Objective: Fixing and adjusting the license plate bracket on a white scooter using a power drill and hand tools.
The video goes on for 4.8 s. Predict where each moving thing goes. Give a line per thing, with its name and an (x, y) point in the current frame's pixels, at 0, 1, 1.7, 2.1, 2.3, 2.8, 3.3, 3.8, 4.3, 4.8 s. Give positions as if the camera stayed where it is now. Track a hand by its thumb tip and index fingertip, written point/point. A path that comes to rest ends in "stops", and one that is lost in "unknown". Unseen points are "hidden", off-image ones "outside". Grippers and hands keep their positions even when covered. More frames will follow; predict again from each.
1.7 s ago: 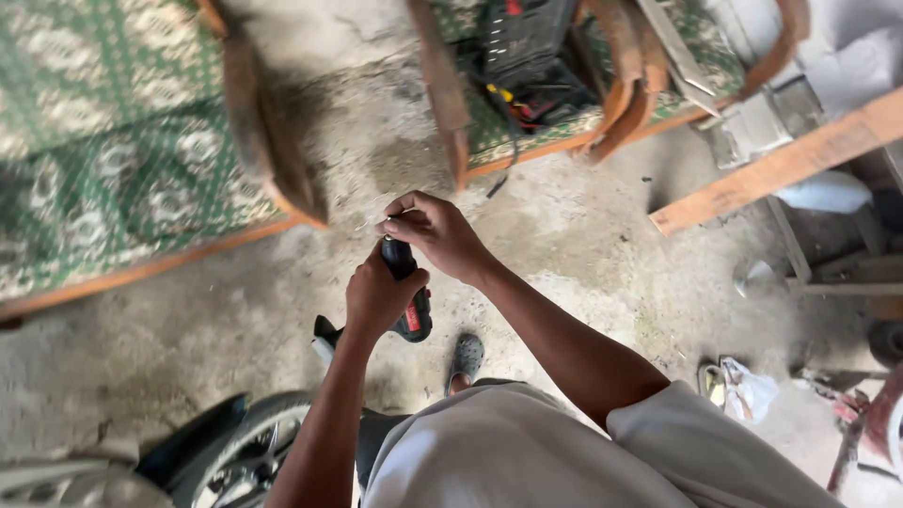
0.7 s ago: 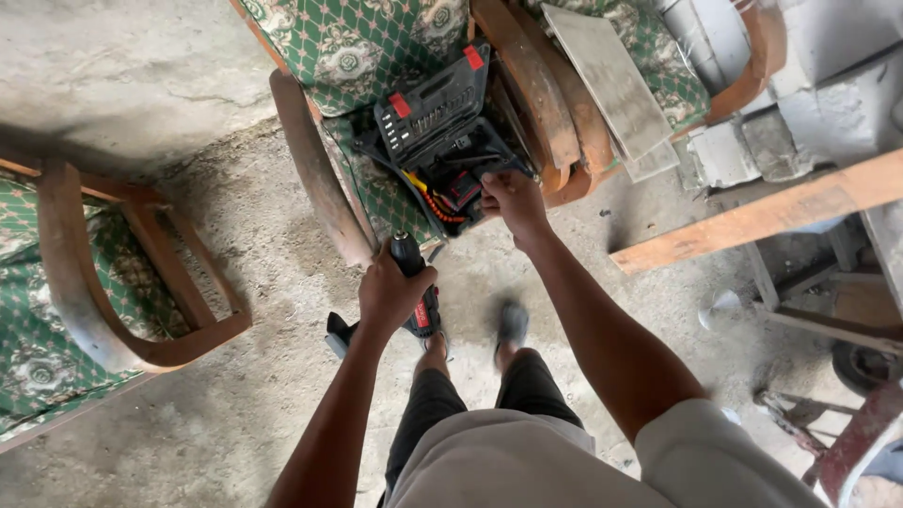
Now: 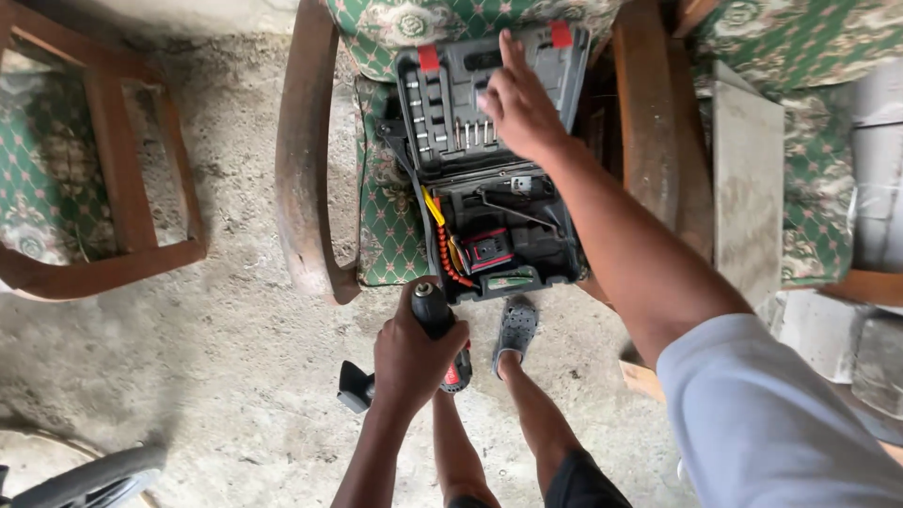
black and red cordless drill: (442, 336) (461, 311) (449, 307) (450, 306) (451, 304) (454, 305) (456, 303) stops
gray plastic tool case: (494, 167) (518, 176) stops
small silver socket: hidden hidden (445, 129) (448, 132) (448, 132) (448, 133) (453, 133) (458, 133) stops
left hand: (461, 326)/(434, 283) (480, 308)/(455, 269) (471, 301)/(442, 262) (471, 300)/(444, 260) (475, 300)/(446, 259) stops
right hand: (483, 91)/(498, 94) (472, 108)/(476, 111) (437, 133)/(447, 134) (438, 136)/(452, 137) (439, 135)/(448, 138) (446, 140)/(447, 129) (456, 137)/(458, 132) (460, 125)/(462, 134) (470, 130)/(465, 134) (470, 128)/(467, 134)

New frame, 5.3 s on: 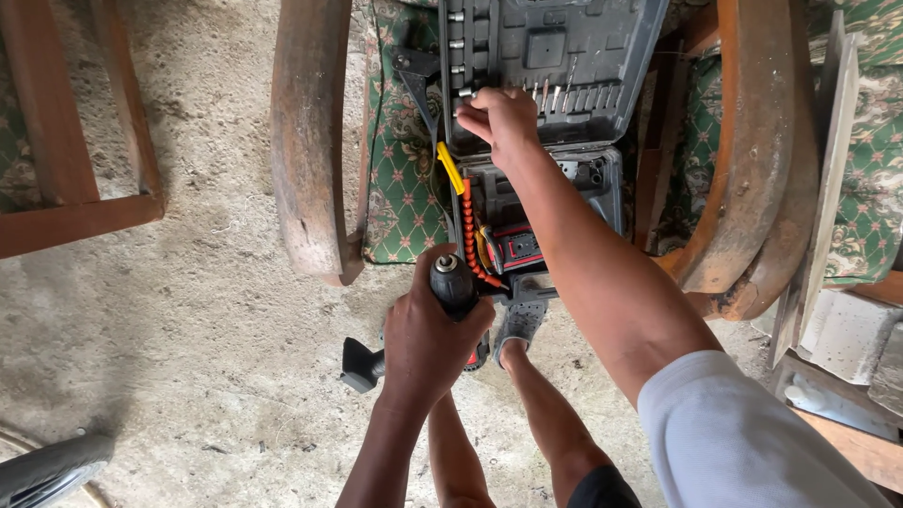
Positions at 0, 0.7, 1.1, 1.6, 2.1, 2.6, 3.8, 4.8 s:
black and red cordless drill: (459, 305) (470, 302) (466, 303) (460, 305) (418, 470) outside outside outside
small silver socket: hidden hidden hidden (476, 228) outside hidden hidden outside
left hand: (484, 305)/(451, 249) (495, 302)/(463, 250) (493, 305)/(458, 250) (490, 309)/(459, 272) (465, 478)/(405, 429) outside unknown
right hand: (476, 98)/(475, 95) (468, 100)/(467, 113) (471, 91)/(473, 97) (483, 238)/(464, 214) outside unknown

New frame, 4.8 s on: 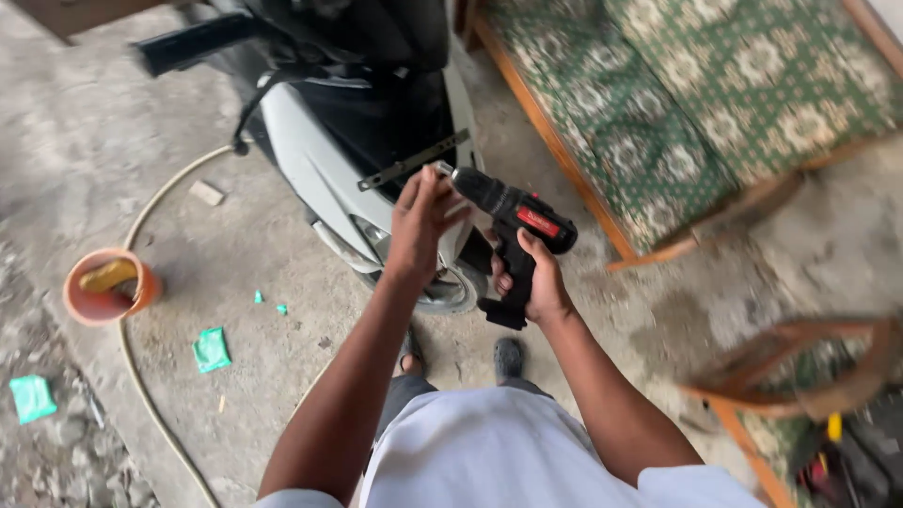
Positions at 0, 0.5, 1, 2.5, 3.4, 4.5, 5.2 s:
black and red cordless drill: (519, 223) (648, 295) outside outside outside outside outside
small silver socket: (443, 168) (609, 202) outside outside outside hidden hidden
left hand: (432, 175)/(448, 173) (628, 267)/(637, 259) outside/(840, 494) outside outside outside outside
right hand: (527, 228)/(492, 235) (633, 308)/(607, 294) outside outside outside outside outside

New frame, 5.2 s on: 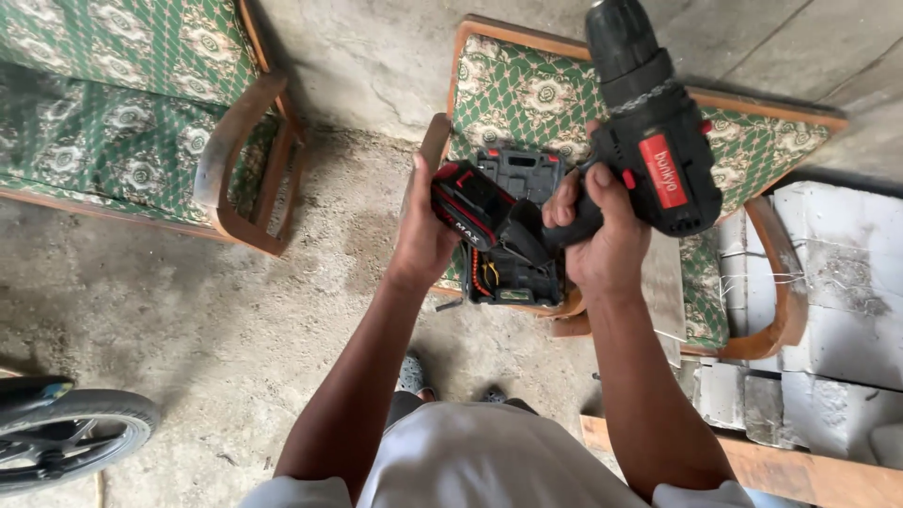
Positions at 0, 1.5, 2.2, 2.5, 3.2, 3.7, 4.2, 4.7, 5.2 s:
black and red cordless drill: (649, 155) (450, 291) (176, 478) outside outside outside outside outside outside
black and red drill battery: (471, 205) (449, 386) outside outside outside outside outside hidden hidden
small silver socket: hidden (314, 266) outside outside outside outside outside outside outside
left hand: (413, 160)/(466, 165) (370, 391)/(419, 341) outside/(233, 484) outside/(123, 503) outside outside outside outside outside
right hand: (598, 175)/(594, 126) (431, 324)/(414, 318) outside/(175, 502) outside outside outside outside outside outside

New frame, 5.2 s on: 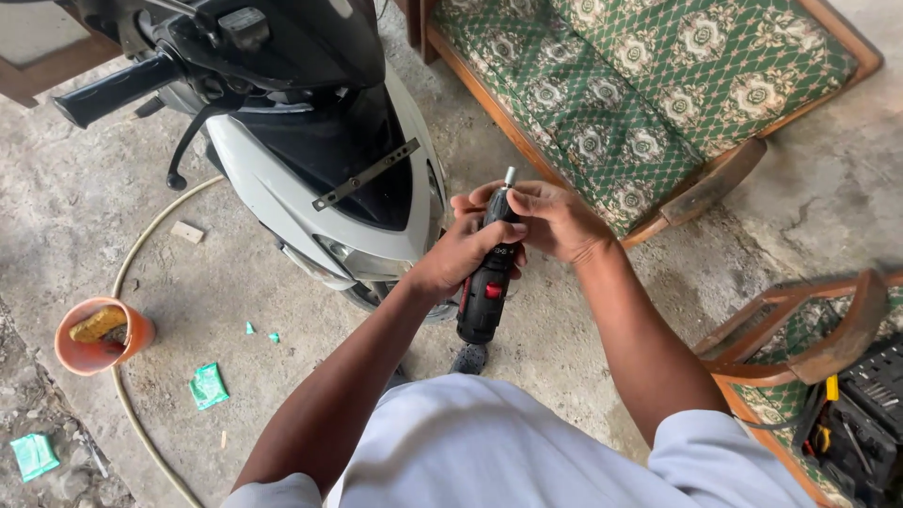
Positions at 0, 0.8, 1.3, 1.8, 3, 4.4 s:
black and red cordless drill: (490, 271) (505, 207) (495, 199) (499, 194) (499, 188) (507, 193)
black and red drill battery: hidden (514, 280) (506, 288) (504, 285) (489, 285) (506, 286)
small silver socket: (509, 176) (431, 165) (436, 175) (437, 171) (440, 166) (446, 172)
left hand: (515, 228)/(524, 232) (467, 160)/(488, 173) (436, 194)/(442, 206) (426, 180)/(427, 175) (437, 180)/(442, 175) (443, 187)/(449, 181)
right hand: (515, 192)/(475, 198) (508, 246)/(498, 223) (479, 221)/(485, 225) (483, 214)/(489, 220) (479, 201)/(484, 214) (484, 216)/(493, 223)

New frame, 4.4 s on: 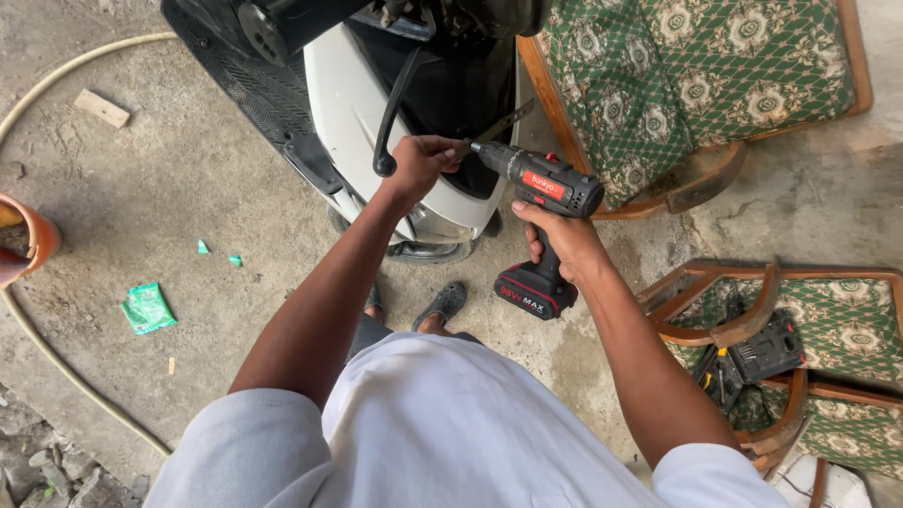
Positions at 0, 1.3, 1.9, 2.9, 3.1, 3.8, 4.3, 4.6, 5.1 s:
black and red cordless drill: (546, 185) (546, 199) (550, 196) (535, 213) (535, 221) (542, 243) (536, 244) stops
black and red drill battery: (533, 291) (518, 297) (517, 300) (543, 296) (539, 309) (530, 327) (533, 328) (534, 324) (543, 319)
small silver socket: (476, 147) (477, 149) (479, 150) (465, 165) (465, 172) (479, 184) stops
left hand: (454, 150)/(460, 141) (454, 153)/(461, 145) (454, 155)/(464, 148) (445, 177)/(455, 168) (452, 187)/(457, 176) (458, 196)/(463, 182) stops
right hand: (516, 209)/(524, 216) (519, 211)/(526, 228) (530, 210)/(521, 223) (511, 233)/(522, 249) (510, 242)/(519, 258) (511, 261)/(519, 279) (511, 261)/(519, 279) (511, 259)/(520, 272) (513, 259)/(518, 256)

